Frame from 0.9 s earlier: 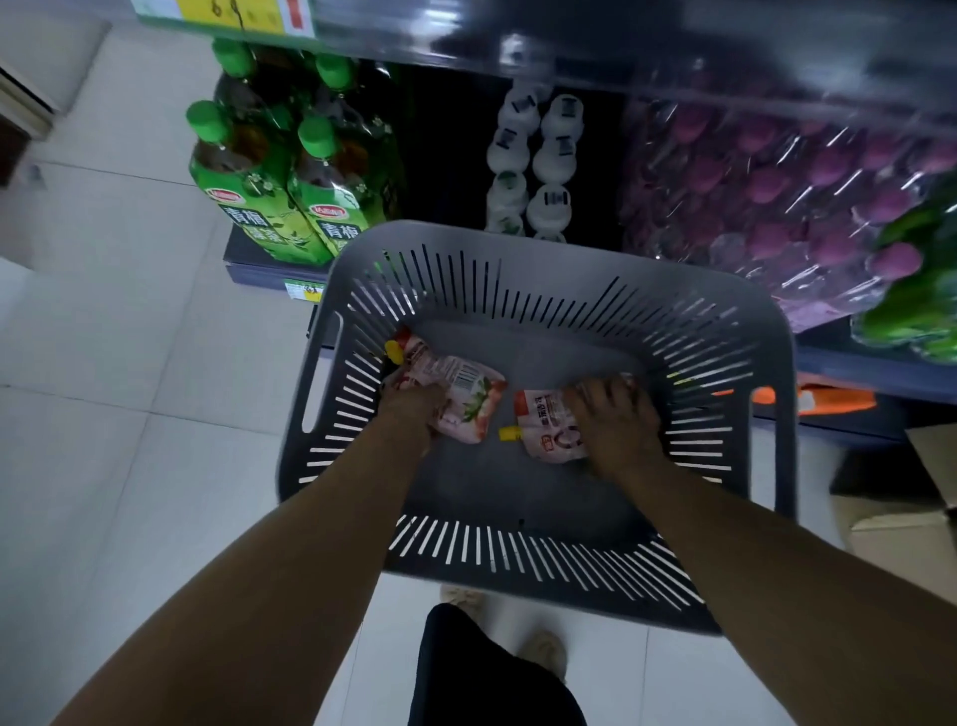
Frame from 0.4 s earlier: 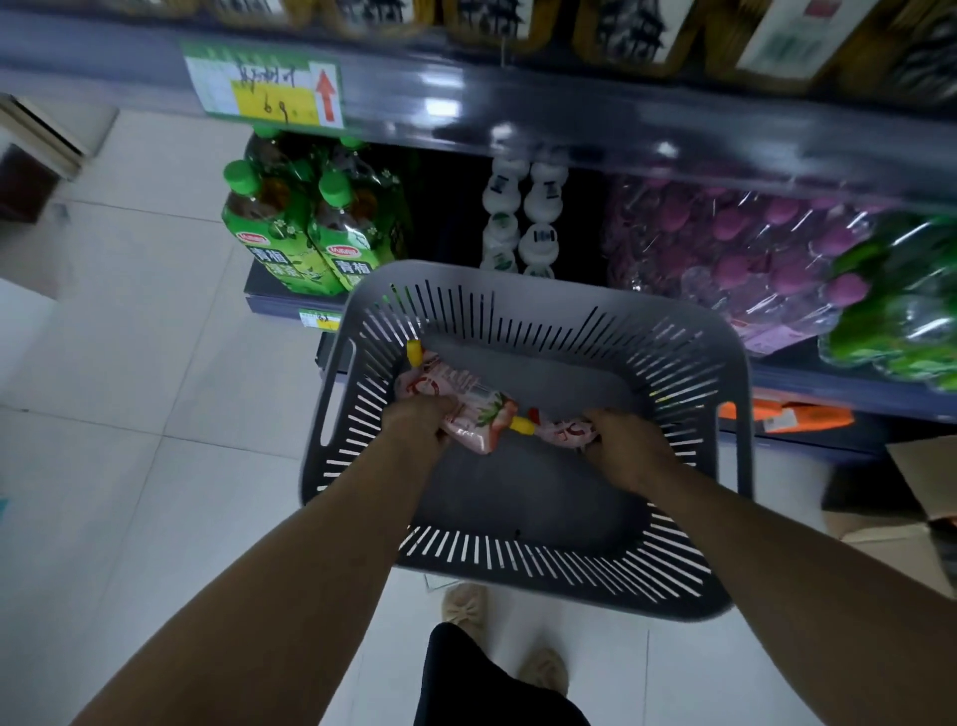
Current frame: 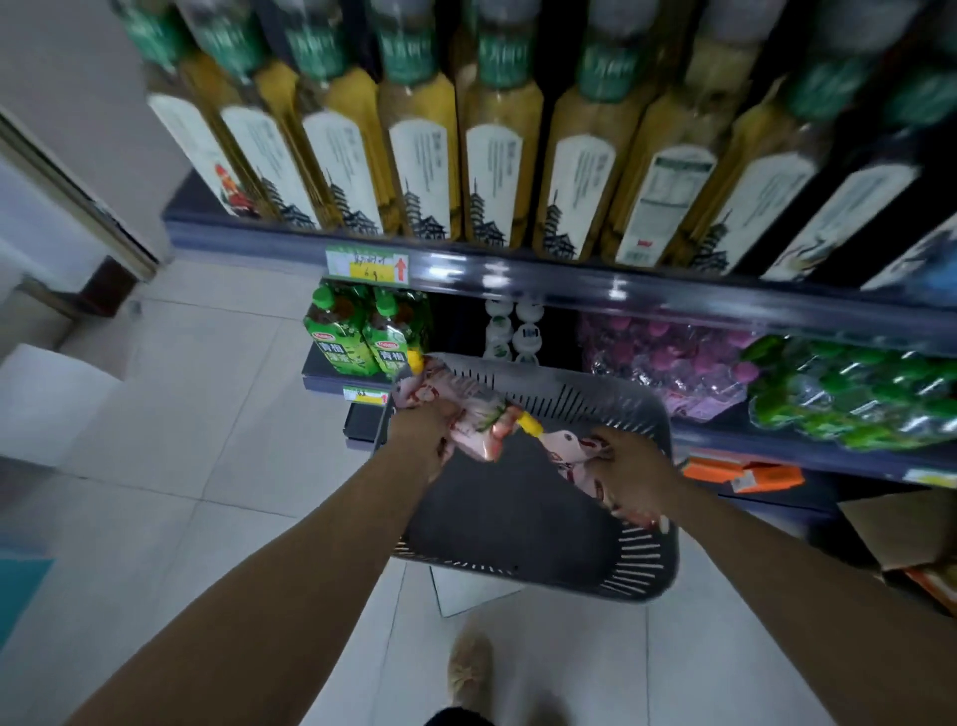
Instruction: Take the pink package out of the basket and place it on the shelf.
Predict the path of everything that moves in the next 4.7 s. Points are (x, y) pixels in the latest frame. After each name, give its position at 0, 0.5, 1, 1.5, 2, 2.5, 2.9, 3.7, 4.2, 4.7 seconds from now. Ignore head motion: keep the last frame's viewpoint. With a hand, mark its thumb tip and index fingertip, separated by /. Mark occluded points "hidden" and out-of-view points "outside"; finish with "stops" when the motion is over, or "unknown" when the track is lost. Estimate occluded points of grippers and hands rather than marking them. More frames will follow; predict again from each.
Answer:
pink ketchup pouch with yellow cap: (461, 410) (506, 222) outside hidden hidden outside outside outside outside outside
pink ketchup pouch with yellow cap: (589, 469) (810, 272) hidden hidden outside outside outside hidden hidden hidden
left hand: (457, 407)/(446, 403) (476, 222)/(498, 191) unknown
right hand: (591, 467)/(575, 442) (765, 281)/(734, 259) unknown

